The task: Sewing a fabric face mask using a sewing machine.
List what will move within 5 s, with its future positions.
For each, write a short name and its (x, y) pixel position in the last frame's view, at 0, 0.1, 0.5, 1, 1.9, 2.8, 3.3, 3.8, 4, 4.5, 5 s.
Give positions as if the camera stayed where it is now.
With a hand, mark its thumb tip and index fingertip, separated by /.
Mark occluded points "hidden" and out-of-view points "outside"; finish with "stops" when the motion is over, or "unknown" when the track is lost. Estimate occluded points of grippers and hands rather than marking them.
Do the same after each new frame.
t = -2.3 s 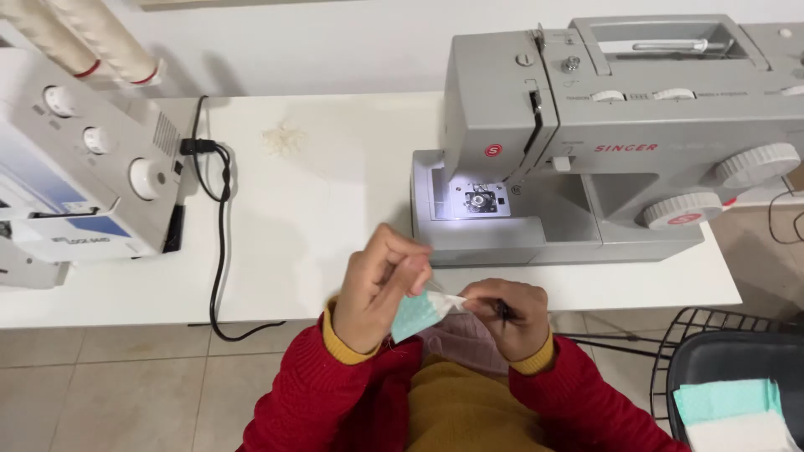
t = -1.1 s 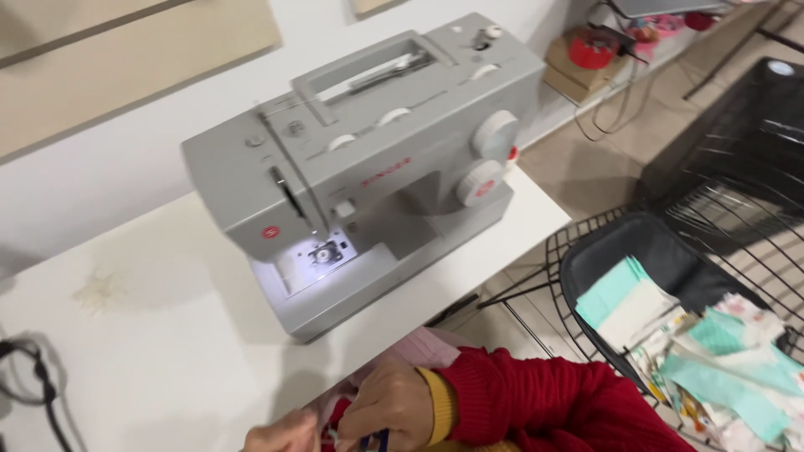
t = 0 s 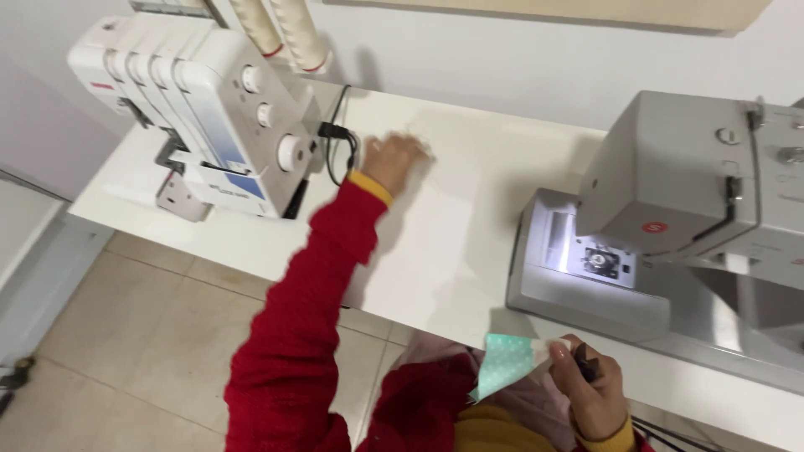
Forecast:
mint polka-dot and cream fabric piece: (513, 360) (506, 355) (492, 326) (497, 330) (499, 311) (447, 237) (486, 267) stops
black thread snips with striped ribbon: (585, 363) (579, 356) (563, 331) (553, 339) (557, 326) (628, 363) (659, 365) stops
white sewing machine thread: hidden hidden hidden hidden hidden hidden hidden hidden (752, 199) (748, 194) (730, 202)
left hand: (409, 168)/(431, 160) (438, 203)/(446, 199) (490, 255)/(500, 245) (498, 313)/(508, 304) (430, 180)/(439, 165) (534, 281)/(549, 224) (523, 227)/(530, 182) (735, 215)/(754, 179) (740, 211)/(746, 204) (731, 240)/(748, 194) (709, 194)/(719, 192)
right hand: (563, 351)/(551, 362) (557, 341)/(547, 351) (540, 326)/(530, 351) (528, 328)/(519, 367) (536, 312)/(519, 336) (620, 360)/(635, 336) unknown

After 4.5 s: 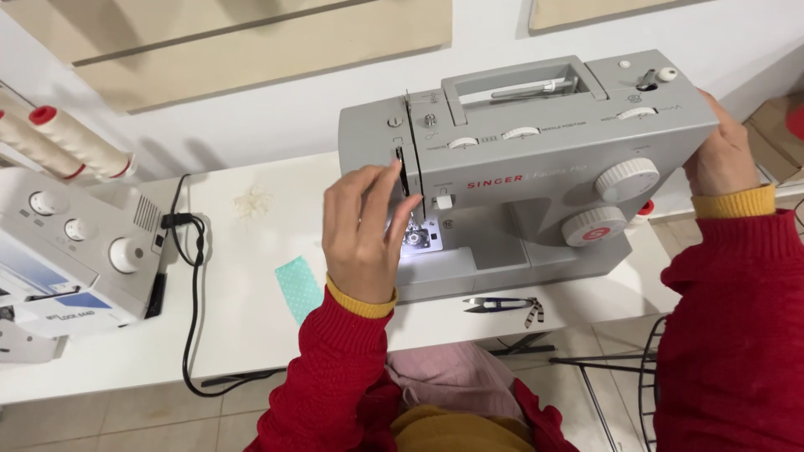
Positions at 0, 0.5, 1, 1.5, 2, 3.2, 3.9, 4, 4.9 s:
black thread snips with striped ribbon: (499, 304) (499, 304) (499, 304) (499, 304) (490, 292) (405, 307) (424, 299) (445, 312) (491, 295)
white sewing machine thread: (400, 164) (391, 173) (401, 221) (401, 268) (380, 286) (383, 310) hidden hidden hidden
left hand: (414, 195)/(393, 165) (380, 173)/(378, 170) (393, 224)/(390, 221) (397, 285)/(397, 258) (380, 317)/(388, 305) (373, 316)/(373, 310) (328, 271)/(329, 261) (280, 219)/(274, 215) (296, 214)/(302, 210)
right hand: (691, 107)/(671, 90) (697, 113)/(676, 99) (464, 211)/(451, 190) (414, 340)/(405, 332) (486, 322)/(484, 298) (408, 313)/(402, 327) (413, 308)/(425, 318) (428, 325)/(432, 305) (486, 307)/(486, 282)

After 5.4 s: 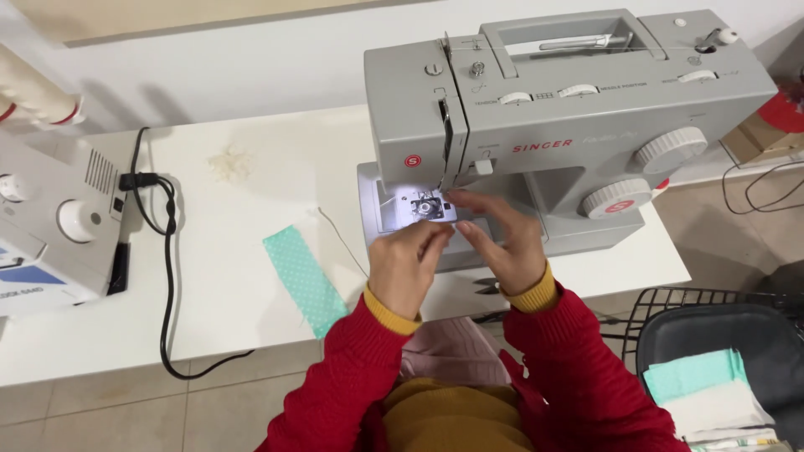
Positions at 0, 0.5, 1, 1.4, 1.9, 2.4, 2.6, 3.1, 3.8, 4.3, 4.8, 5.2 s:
white sewing machine thread: (448, 223) (438, 206) (437, 196) (439, 193) (427, 188) (416, 179) (430, 220) (430, 268) (428, 268) (418, 265) (420, 284) (450, 287)
left hand: (445, 233)/(444, 227) (444, 277)/(441, 275) (434, 282)/(429, 265) (424, 268)/(421, 246) (416, 200)/(412, 198) (402, 192)/(400, 189) (421, 228)/(428, 212) (433, 278)/(431, 271) (427, 274)/(419, 266) (409, 273)/(402, 267) (407, 288)/(403, 283) (436, 295)/(442, 285)
right hand: (461, 224)/(459, 196) (452, 205)/(445, 211) (443, 196)/(446, 205) (439, 190)/(435, 201) (447, 175)/(461, 192) (439, 166)/(456, 176) (436, 230)/(438, 228) (432, 275)/(407, 253) (433, 279)/(430, 259) (459, 287)/(451, 231) (493, 287)/(480, 204) (493, 282)/(478, 207)

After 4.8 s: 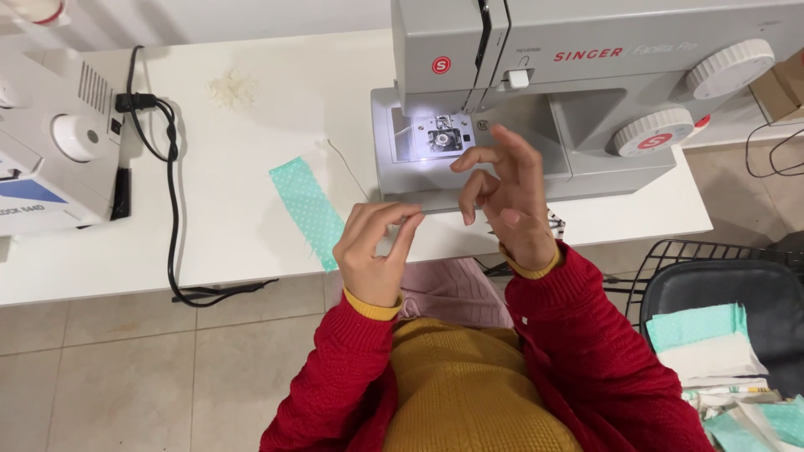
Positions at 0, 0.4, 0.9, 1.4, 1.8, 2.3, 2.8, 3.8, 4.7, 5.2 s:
white sewing machine thread: (431, 211) (462, 217) (449, 223) (444, 214) (468, 156) (447, 129) (452, 130) (441, 134) stops
left hand: (417, 217)/(413, 210) (446, 227)/(453, 217) (449, 228)/(446, 219) (437, 219)/(438, 210) (415, 211)/(414, 206) (438, 226)/(432, 218) (439, 225)/(435, 218) stops
right hand: (509, 212)/(499, 127) (508, 208)/(497, 131) (461, 231)/(450, 216) (451, 223)/(450, 211) (474, 161)/(478, 156) (448, 117)/(466, 130) (458, 116)/(481, 141) (451, 127)/(460, 139) (453, 130)/(461, 142) (455, 128)/(465, 147)

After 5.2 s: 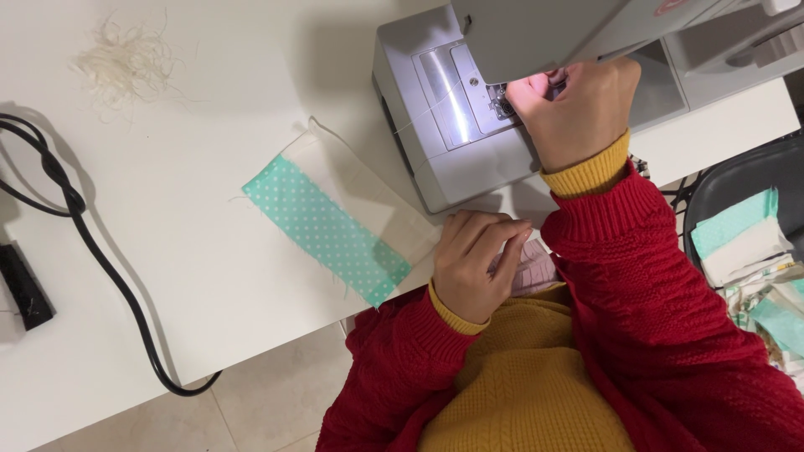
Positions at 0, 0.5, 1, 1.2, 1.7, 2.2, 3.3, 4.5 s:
white sewing machine thread: (509, 88) (516, 80) (516, 73) (525, 74) (483, 83) (462, 84) (492, 104) (370, 123)
left hand: (524, 232)/(521, 227) (523, 231)/(522, 225) (539, 256)/(539, 246) (436, 212)/(434, 183) (492, 81)/(477, 58) (454, 88)/(466, 50) (455, 125)/(465, 111) (346, 139)/(341, 129)
right hand: (524, 74)/(542, 104) (529, 64)/(551, 100) (521, 52)/(550, 84) (543, 82)/(548, 70) (530, 83)/(553, 110) (543, 109)/(537, 83) (527, 137)/(539, 101) (508, 146)/(522, 92)

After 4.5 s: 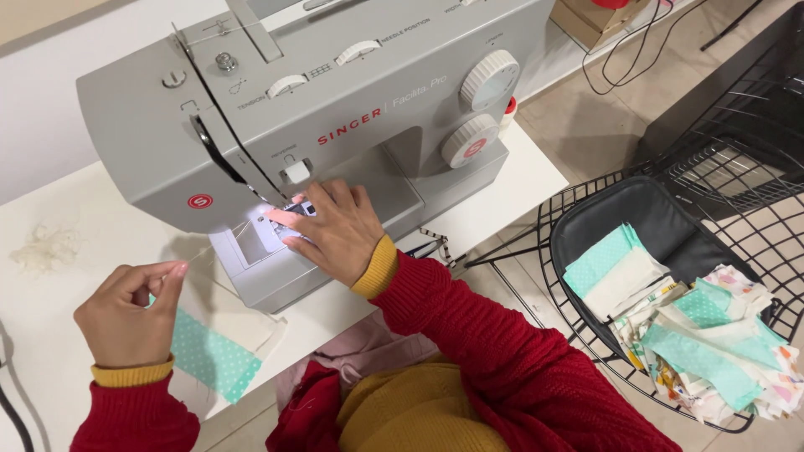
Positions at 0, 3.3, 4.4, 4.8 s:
white sewing machine thread: (201, 254) (228, 251) hidden hidden
left hand: (183, 270)/(177, 265) (212, 261)/(205, 257) (129, 315)/(114, 296) (231, 366)/(220, 350)

